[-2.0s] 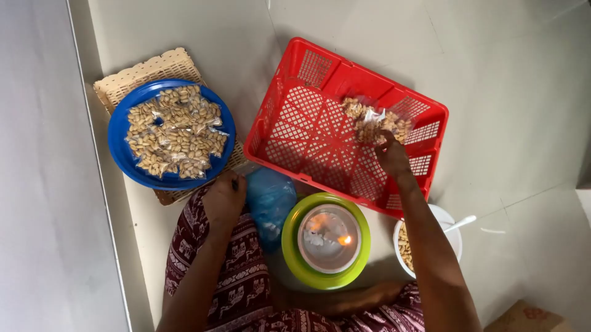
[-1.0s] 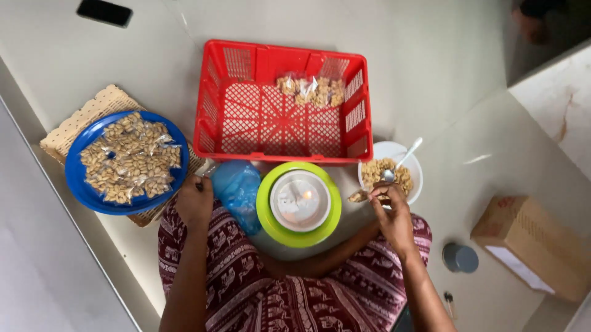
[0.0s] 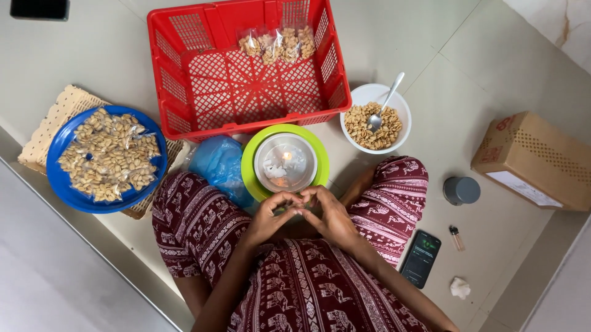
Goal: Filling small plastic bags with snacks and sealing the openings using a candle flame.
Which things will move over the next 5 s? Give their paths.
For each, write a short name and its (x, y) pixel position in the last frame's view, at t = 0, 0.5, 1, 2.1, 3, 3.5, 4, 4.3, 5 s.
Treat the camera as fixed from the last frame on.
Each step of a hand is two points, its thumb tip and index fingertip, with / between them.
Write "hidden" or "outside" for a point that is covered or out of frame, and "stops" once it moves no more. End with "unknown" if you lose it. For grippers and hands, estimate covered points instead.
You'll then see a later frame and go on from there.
small clear bag of snacks: (303, 202) (299, 204) (293, 205) (277, 195) (275, 195) (291, 193) (292, 195) (294, 196) (299, 198)
left hand: (299, 210)/(301, 201) (295, 203)/(296, 191) (290, 196)/(291, 195) (270, 183)/(271, 186) (269, 183)/(270, 185) (287, 185)/(284, 181) (286, 181)/(286, 180) (286, 180)/(287, 176) (291, 188)/(290, 181)
right hand: (301, 212)/(303, 198) (303, 202)/(306, 200) (300, 199)/(304, 198) (416, 250)/(429, 246) (424, 246)/(443, 244) (325, 192)/(326, 174) (297, 178)/(296, 175) (299, 180)/(299, 180) (310, 185)/(302, 185)

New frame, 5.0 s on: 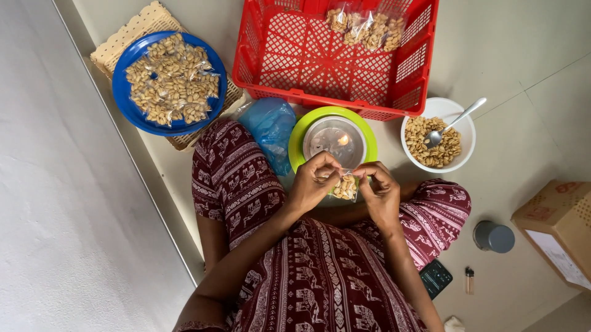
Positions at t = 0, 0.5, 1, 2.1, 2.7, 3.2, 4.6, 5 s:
small clear bag of snacks: (344, 185) (344, 179) (342, 178) (351, 172) (354, 167) (352, 163) (334, 156) (336, 156)
left hand: (339, 174)/(341, 166) (342, 168)/(341, 166) (342, 166)/(340, 166) (342, 159)/(342, 158) (350, 152)/(348, 150) (347, 147)/(346, 146) (323, 143)/(325, 140) (324, 144)/(326, 140)
right hand: (360, 177)/(353, 174) (365, 174)/(358, 161) (349, 167)/(348, 166) (363, 159)/(362, 160) (367, 159)/(367, 159) (366, 156)/(365, 158) (348, 146)/(346, 150) (349, 147)/(347, 149)

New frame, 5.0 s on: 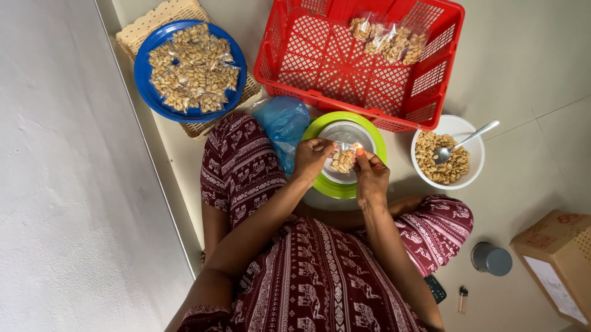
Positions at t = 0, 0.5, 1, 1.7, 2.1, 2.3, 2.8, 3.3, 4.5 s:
small clear bag of snacks: (344, 159) (356, 163) (368, 186) (340, 170) (333, 178) (337, 177) (330, 165) (334, 166) (344, 189)
left hand: (334, 145)/(336, 142) (351, 148)/(353, 145) (366, 172)/(366, 169) (337, 159)/(338, 160) (327, 162)/(332, 158) (336, 178)/(340, 164) (331, 168)/(333, 157) (338, 178)/(338, 164) (341, 187)/(340, 183)
right hand: (358, 151)/(356, 153) (373, 156)/(370, 160) (386, 173)/(381, 173) (434, 195)/(426, 192) (485, 275)/(469, 262) (470, 309)/(461, 295) (424, 287)/(438, 292) (449, 278)/(460, 284) (348, 184)/(349, 190)

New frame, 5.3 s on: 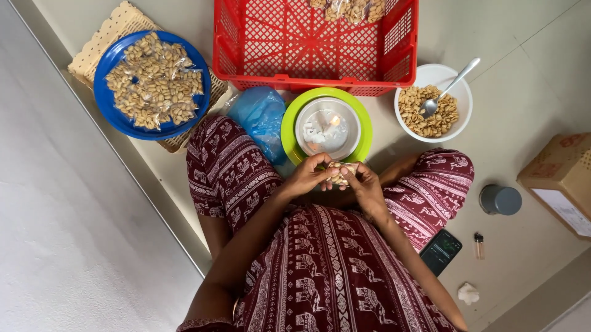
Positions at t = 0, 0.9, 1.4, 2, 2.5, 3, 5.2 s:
small clear bag of snacks: (340, 175) (342, 183) (311, 155) (304, 148) (299, 147) (267, 127) hidden
left hand: (336, 170)/(335, 169) (336, 180)/(340, 158) (309, 150)/(309, 142) (303, 143)/(302, 128) (299, 140)/(295, 126) (258, 126)/(256, 114) (211, 118)/(208, 133)
right hand: (341, 167)/(343, 172) (368, 180)/(359, 168) (436, 320)/(474, 278) (433, 247)/(454, 250) (433, 245)/(454, 249) (421, 221)/(435, 207) (384, 205)/(390, 192)

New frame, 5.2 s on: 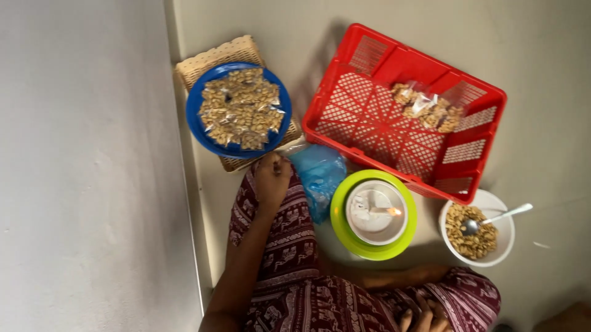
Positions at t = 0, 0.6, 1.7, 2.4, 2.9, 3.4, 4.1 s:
small clear bag of snacks: (436, 113) (436, 113) (432, 115) (452, 160) (431, 253) (371, 256) (374, 254)
left hand: (284, 159)/(276, 172) (290, 158)/(286, 159) (282, 154)/(280, 154) (286, 154)/(285, 158) (305, 161)/(299, 171) (375, 261)/(381, 245) (375, 242)/(378, 240)
right hand: (411, 308)/(419, 297) (413, 301)/(421, 288) (440, 123)/(445, 116) (457, 175)/(455, 164) (432, 271)/(425, 255) (376, 272)/(372, 259) (384, 248)/(385, 247)

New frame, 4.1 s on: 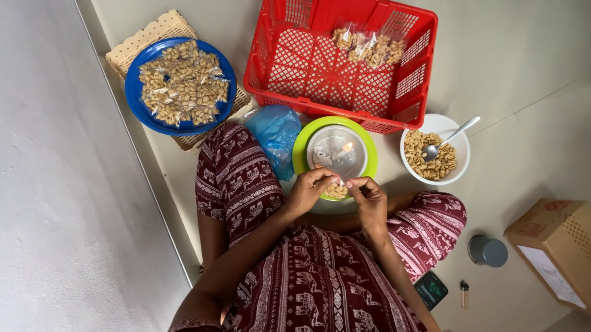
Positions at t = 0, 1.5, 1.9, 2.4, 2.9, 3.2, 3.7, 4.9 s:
left hand: (337, 179)/(339, 177) (331, 180)/(336, 179) (337, 182)/(336, 170) (337, 181)/(338, 177) (336, 181)/(337, 178) (334, 184)/(336, 182) (336, 183)/(332, 186) (330, 182)/(326, 187)
right hand: (345, 181)/(346, 181) (348, 185)/(346, 182) (346, 186)/(344, 183) (338, 179)/(336, 183) (341, 178)/(339, 183) (336, 182)/(336, 186) stops

